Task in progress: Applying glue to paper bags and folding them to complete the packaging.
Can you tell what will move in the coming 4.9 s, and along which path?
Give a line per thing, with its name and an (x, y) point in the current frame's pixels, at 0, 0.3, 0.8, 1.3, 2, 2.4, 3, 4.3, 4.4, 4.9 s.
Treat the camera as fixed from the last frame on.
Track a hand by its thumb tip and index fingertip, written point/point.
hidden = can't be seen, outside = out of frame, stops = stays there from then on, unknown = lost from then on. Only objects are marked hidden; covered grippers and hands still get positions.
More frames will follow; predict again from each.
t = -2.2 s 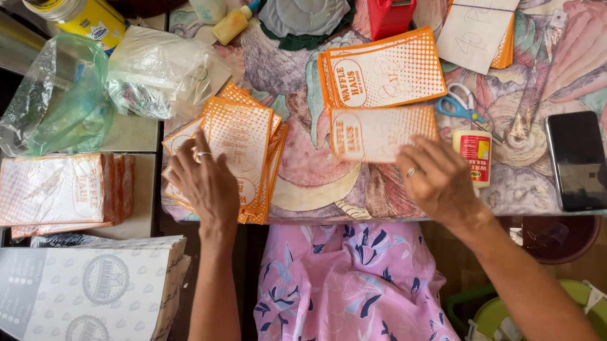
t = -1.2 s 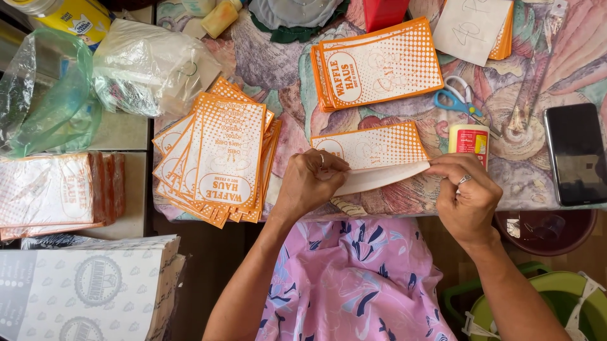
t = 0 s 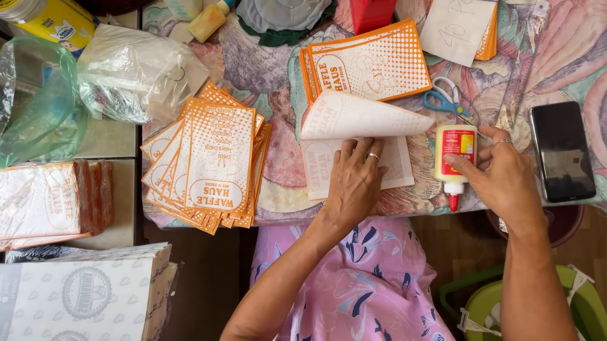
white glue bottle with red cap: (455, 159) (473, 134) (452, 121) (463, 150) (406, 185) (353, 188) (473, 161) (476, 157) stops
orange Waffle Haus paper bag: (358, 152) (351, 137) (354, 135) (354, 137) (353, 133) (352, 132) (358, 139) (356, 160) stops
left hand: (382, 168)/(381, 140) (384, 163)/(382, 127) (391, 168)/(385, 126) (398, 181)/(384, 125) (371, 151)/(385, 144) (370, 147)/(383, 143) (360, 140)/(352, 68) (321, 200)/(329, 195) (321, 201)/(331, 193) (306, 203)/(324, 191)
right hand: (449, 159)/(480, 133) (469, 144)/(494, 125) (443, 126)/(478, 118) (455, 158)/(486, 144) (406, 191)/(433, 181) (352, 198)/(373, 178) (478, 150)/(498, 126) (410, 186)/(401, 183) stops

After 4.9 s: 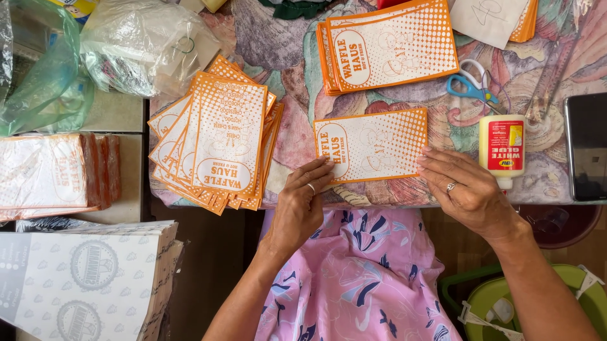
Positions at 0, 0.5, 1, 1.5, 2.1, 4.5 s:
orange Waffle Haus paper bag: (371, 146) (371, 146) (372, 148) (371, 148) (373, 153) (229, 133)
orange Waffle Haus paper bag: (392, 45) (392, 45) (392, 45) (392, 45) (388, 45) (386, 137)
left hand: (316, 187)/(336, 176) (331, 184)/(336, 174) (330, 179)/(336, 176) (371, 150)/(380, 117) (392, 211)/(386, 149) (354, 168)/(355, 165)
right hand: (425, 174)/(418, 171) (431, 168)/(419, 169) (430, 176)/(421, 116) (425, 174)/(417, 115) (413, 94)/(406, 58) outside

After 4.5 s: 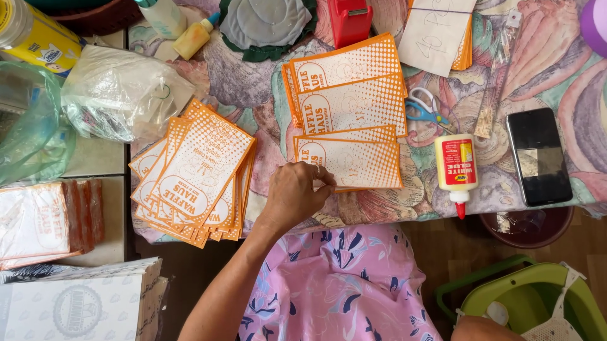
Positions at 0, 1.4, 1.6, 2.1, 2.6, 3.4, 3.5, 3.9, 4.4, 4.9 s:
white glue bottle with red cap: (457, 168) (457, 163) (459, 170) (446, 147) (440, 126) (438, 179) (419, 183) (350, 196) (472, 166) (471, 161)
orange Waffle Haus paper bag: (348, 161) (352, 161) (345, 161) (348, 160) (346, 159) (346, 156) (347, 153) (348, 148) (350, 165) (348, 166)
left hand: (329, 189)/(330, 185) (360, 181)/(371, 153) (372, 173)/(373, 145) (376, 178)/(369, 135) (378, 177)/(371, 137) (371, 158)/(366, 149) (372, 152)/(369, 146) (370, 144)/(374, 142) (369, 225)/(370, 223) (313, 205)/(328, 195)
right hand: outside (443, 164)/(460, 137) (446, 169)/(480, 145) (443, 153)/(469, 139) (434, 133)/(459, 121) (436, 185)/(457, 173) (417, 193)/(439, 177) (351, 203)/(367, 184) (476, 153)/(492, 139) (411, 183)/(405, 180)

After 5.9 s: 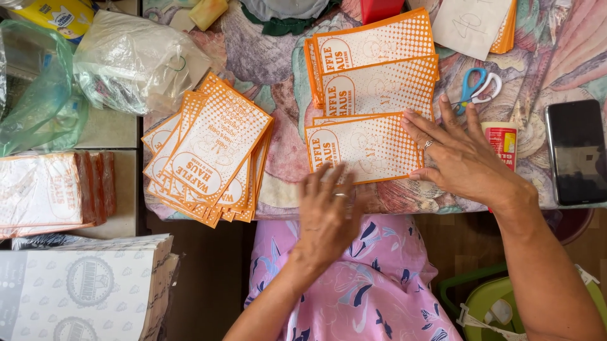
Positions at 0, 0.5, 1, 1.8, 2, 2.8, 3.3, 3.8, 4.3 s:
white glue bottle with red cap: (501, 147) (501, 147) (501, 147) (501, 147) (501, 147) (501, 147) (501, 147) (495, 153) (513, 133)
orange Waffle Haus paper bag: (364, 149) (365, 148) (364, 148) (205, 140) (203, 146) stops
left hand: (367, 190)/(361, 179) (360, 155)/(365, 118) (375, 191)/(360, 150) (233, 163)/(215, 141) (316, 166)/(309, 147) (360, 173)/(354, 169) (355, 160)/(352, 165) (383, 168)/(401, 148) (398, 155)/(399, 117)
right hand: (414, 178)/(406, 127) (413, 180)/(403, 122) (416, 172)/(410, 118) (417, 170)/(414, 129) (417, 171)/(414, 130) (470, 164)/(446, 167) (447, 164)/(419, 165) (471, 160)/(501, 145) (500, 142)/(530, 126)

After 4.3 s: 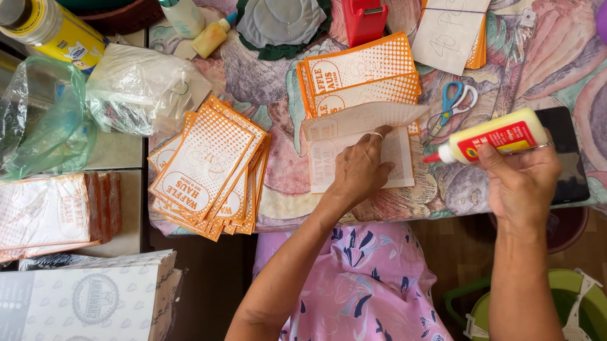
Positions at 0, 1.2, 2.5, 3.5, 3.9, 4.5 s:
white glue bottle with red cap: (491, 138) (467, 166) stops
left hand: (390, 164)/(388, 128) (393, 167)/(387, 128) (388, 207)/(387, 199) (331, 188)/(334, 179) (336, 185)/(332, 173) (335, 157)/(340, 129)
right hand: (482, 147)/(507, 131) (461, 175)/(486, 161) (480, 162)/(486, 147) (414, 182)/(405, 182) (412, 191)/(400, 134) (410, 187)/(398, 129)

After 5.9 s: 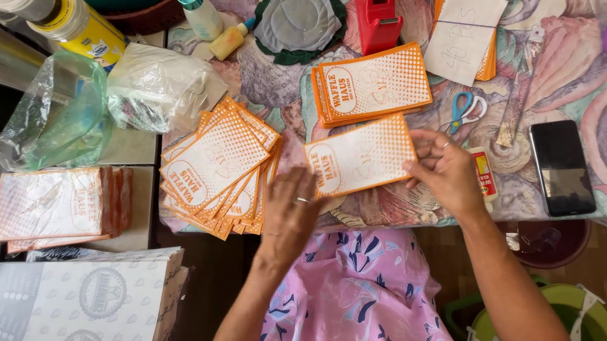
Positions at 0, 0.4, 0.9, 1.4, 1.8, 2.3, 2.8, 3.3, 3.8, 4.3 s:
orange Waffle Haus paper bag: (361, 155) (357, 168) (355, 176) (351, 177) (357, 175) (378, 184) (373, 179) stops
left hand: (330, 197)/(317, 175) (357, 192)/(355, 195) (363, 188)/(350, 188) (384, 185)/(383, 178) (361, 182)/(365, 176) (337, 203)/(354, 197) (330, 200)/(341, 193) (331, 202)/(329, 206) (334, 206)/(332, 204) (333, 207)/(330, 204)
right hand: (406, 166)/(412, 132) (418, 171)/(418, 151) (424, 182)/(406, 187) (456, 177)/(450, 158) (409, 208)/(396, 196) (376, 229)/(372, 210) (364, 232)/(361, 213) (341, 234)/(332, 215) stops

